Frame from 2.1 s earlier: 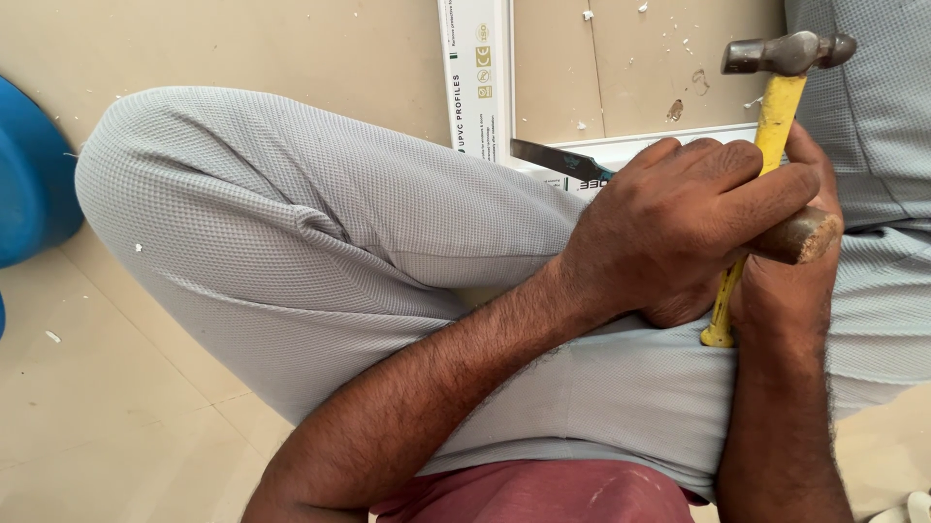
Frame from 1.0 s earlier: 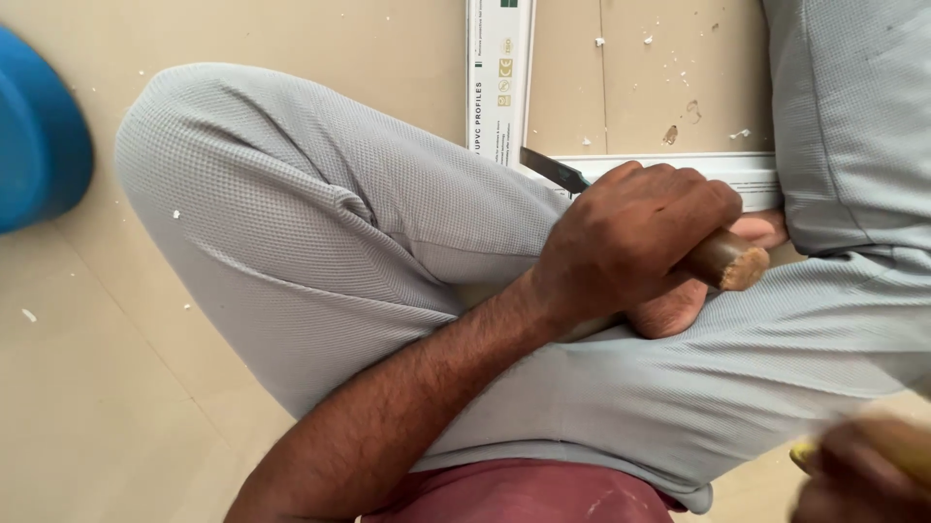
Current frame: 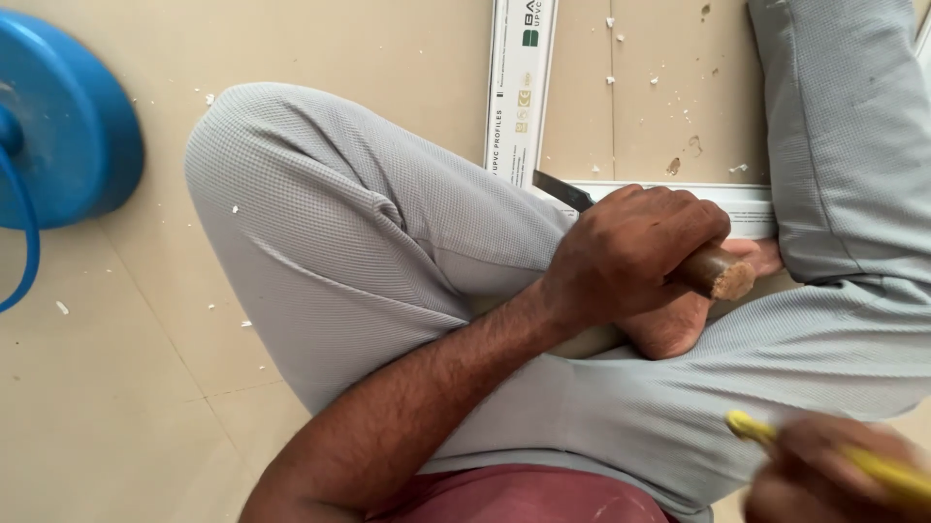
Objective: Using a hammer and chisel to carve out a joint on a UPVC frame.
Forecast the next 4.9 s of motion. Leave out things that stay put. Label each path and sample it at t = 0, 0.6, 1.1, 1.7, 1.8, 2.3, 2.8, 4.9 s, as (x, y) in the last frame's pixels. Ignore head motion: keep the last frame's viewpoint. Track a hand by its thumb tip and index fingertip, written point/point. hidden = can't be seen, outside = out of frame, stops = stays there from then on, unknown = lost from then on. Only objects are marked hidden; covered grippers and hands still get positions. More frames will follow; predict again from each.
yellow-handled ball-peen hammer: (873, 468) (759, 258) (750, 257) (761, 258) (812, 288) (903, 485) (735, 255) (769, 312)
wooden-handled chisel: (640, 230) (647, 228) (662, 236) (659, 227) (659, 222) (653, 225) (684, 113) (677, 211)
left hand: (730, 254)/(708, 237) (739, 265)/(728, 237) (755, 271)/(771, 249) (744, 272)/(745, 239) (756, 257)/(740, 231) (739, 248)/(722, 230) (767, 142)/(732, 119) (714, 247)/(720, 195)
right hand: (775, 394)/(848, 353) (740, 283)/(773, 234) (720, 280)/(761, 228) (732, 296)/(787, 240) (771, 319)/(814, 284) (770, 388)/(808, 361) (726, 277)/(751, 237) (749, 382)/(750, 390)

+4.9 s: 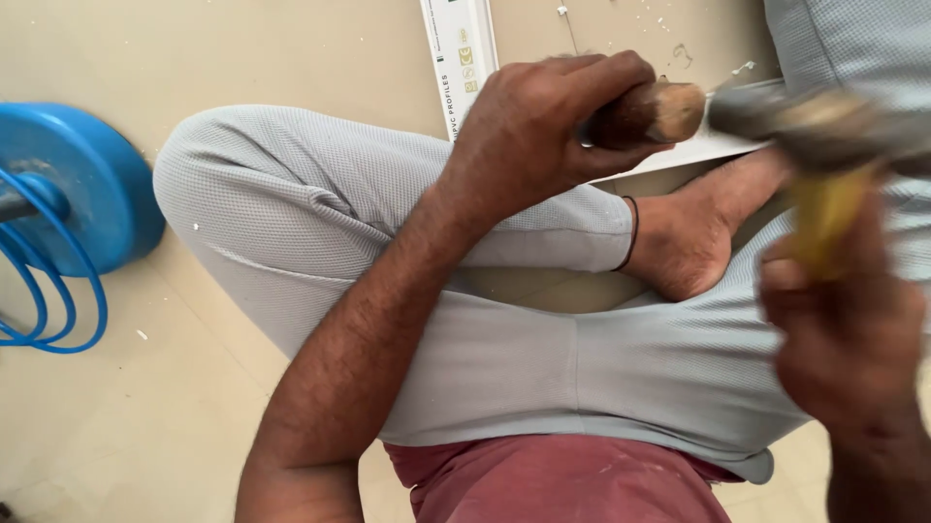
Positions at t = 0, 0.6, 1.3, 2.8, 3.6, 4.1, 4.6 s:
yellow-handled ball-peen hammer: (826, 218) (799, 202) (753, 154) (704, 83) stops
wooden-handled chisel: (608, 122) (588, 131) (524, 137) (562, 200) (548, 175) (481, 40) (564, 83)
left hand: (663, 150)/(644, 92) (652, 150)/(626, 103) (615, 103)/(564, 116) (689, 281)/(658, 263) (652, 252)/(606, 248) outside/(487, 20) (626, 81)/(580, 74)
right hand: (812, 305)/(818, 315) (764, 268)/(813, 186) (744, 164)/(812, 102) (560, 182)/(549, 151) (546, 175)/(528, 144) (551, 107)/(559, 108) (546, 135)/(550, 88)

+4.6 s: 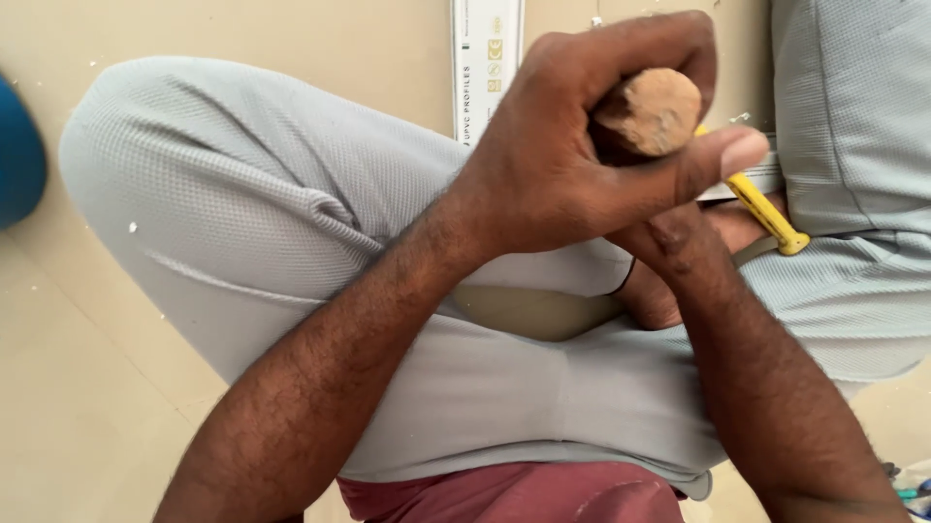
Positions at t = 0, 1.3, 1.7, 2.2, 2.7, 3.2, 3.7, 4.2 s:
wooden-handled chisel: (618, 128) hidden outside outside outside outside outside (541, 54)
left hand: (751, 166)/(672, 135) outside outside outside outside outside outside outside
right hand: (566, 171)/(572, 117) (570, 91)/(572, 87) (552, 102)/(556, 103) (557, 102)/(559, 100) (557, 100)/(562, 100) (556, 100)/(559, 99) (561, 104)/(560, 101) (532, 92)/(537, 77)

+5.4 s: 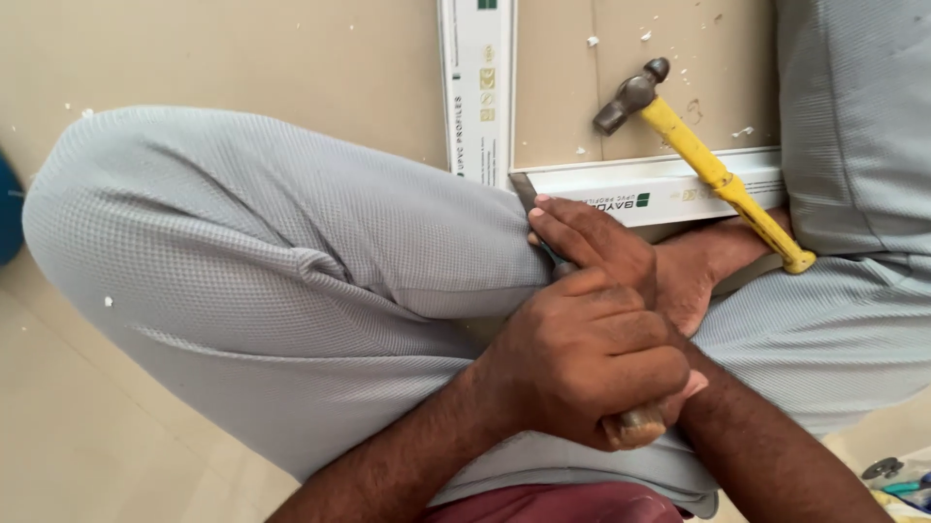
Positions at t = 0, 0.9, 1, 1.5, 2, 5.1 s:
yellow-handled ball-peen hammer: (704, 161) (704, 161) (704, 161) (704, 161) (704, 161) (889, 100)
wooden-handled chisel: (573, 288) (655, 177) (648, 181) (569, 175) (471, 87) (636, 97)
left hand: (682, 380)/(652, 376) outside outside (738, 217)/(629, 188) outside (751, 120)/(669, 115)
right hand: (552, 257)/(535, 210) (569, 193)/(566, 174) (567, 190)/(560, 173) (558, 196)/(551, 169) (502, 145)/(515, 137) (876, 168)/(865, 158)

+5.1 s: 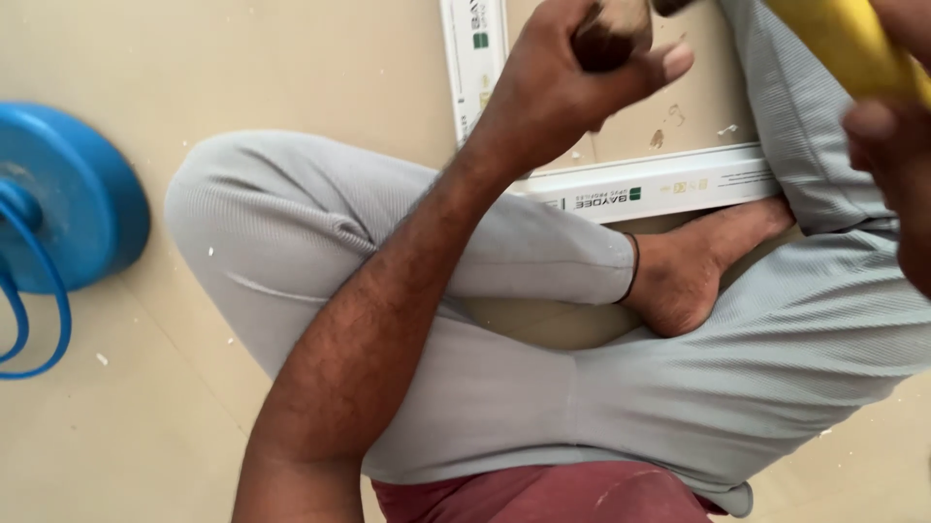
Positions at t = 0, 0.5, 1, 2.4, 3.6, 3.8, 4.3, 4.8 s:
yellow-handled ball-peen hammer: (858, 58) (752, 184) (743, 185) (767, 209) (855, 289) (829, 282) (815, 272) (889, 247)
wooden-handled chisel: (591, 55) (623, 131) (607, 145) (590, 158) (545, 168) (533, 176) (612, 134) (706, 124)
left hand: (679, 56)/(621, 67) (676, 156)/(660, 90) (662, 175)/(635, 117) (636, 195)/(625, 138) (590, 189)/(574, 139) (574, 194)/(553, 149) (674, 167)/(658, 99) (759, 159)/(819, 61)
right hand: (855, 115)/(848, 112) (737, 198)/(744, 156) (726, 195)/(733, 151) (751, 231)/(773, 175) (824, 320)/(878, 246) (795, 319)/(846, 242) (791, 307)/(829, 243) (853, 263)/(887, 220)

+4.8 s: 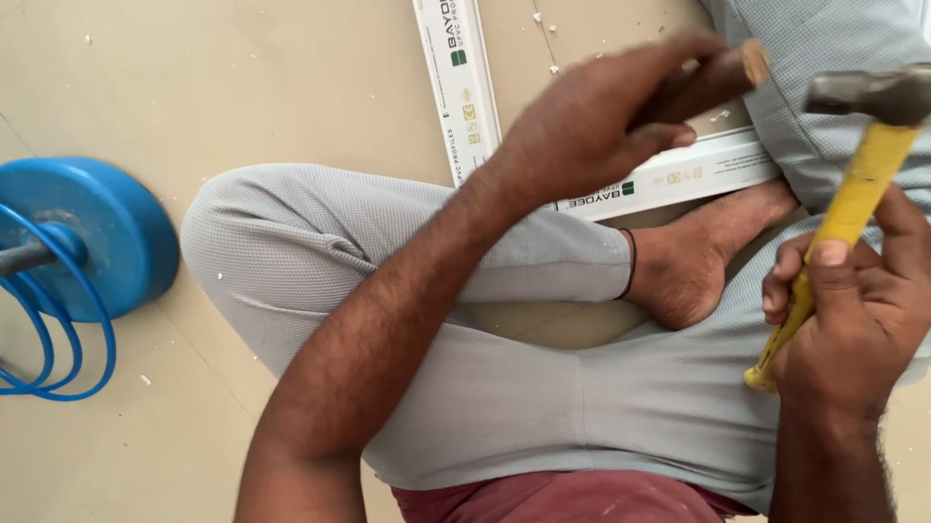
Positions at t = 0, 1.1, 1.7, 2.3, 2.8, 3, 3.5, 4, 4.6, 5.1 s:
yellow-handled ball-peen hammer: (845, 218) (740, 209) (732, 209) (859, 354) (771, 267) (794, 210) (769, 196) (760, 201) (884, 372) (831, 250)
wooden-handled chisel: (640, 119) (470, 170) (482, 175) (546, 206) (601, 187) (659, 205) (653, 189) (650, 181) (632, 164) (605, 220)
left hand: (699, 146)/(730, 46) (538, 154)/(504, 147) (548, 164)/(515, 154) (617, 212)/(577, 194) (647, 200)/(630, 173) (721, 235)/(738, 212) (735, 192)/(711, 159) (738, 176)/(703, 152) (719, 169)/(688, 141) (681, 205)/(643, 210)
right hand: (821, 238)/(855, 191) (732, 227)/(748, 170) (725, 226)/(742, 170) (804, 331)/(864, 261) (763, 308)/(792, 231) (774, 236)/(830, 164) (751, 210)/(787, 151) (743, 212)/(776, 155) (886, 367)/(865, 361) outside

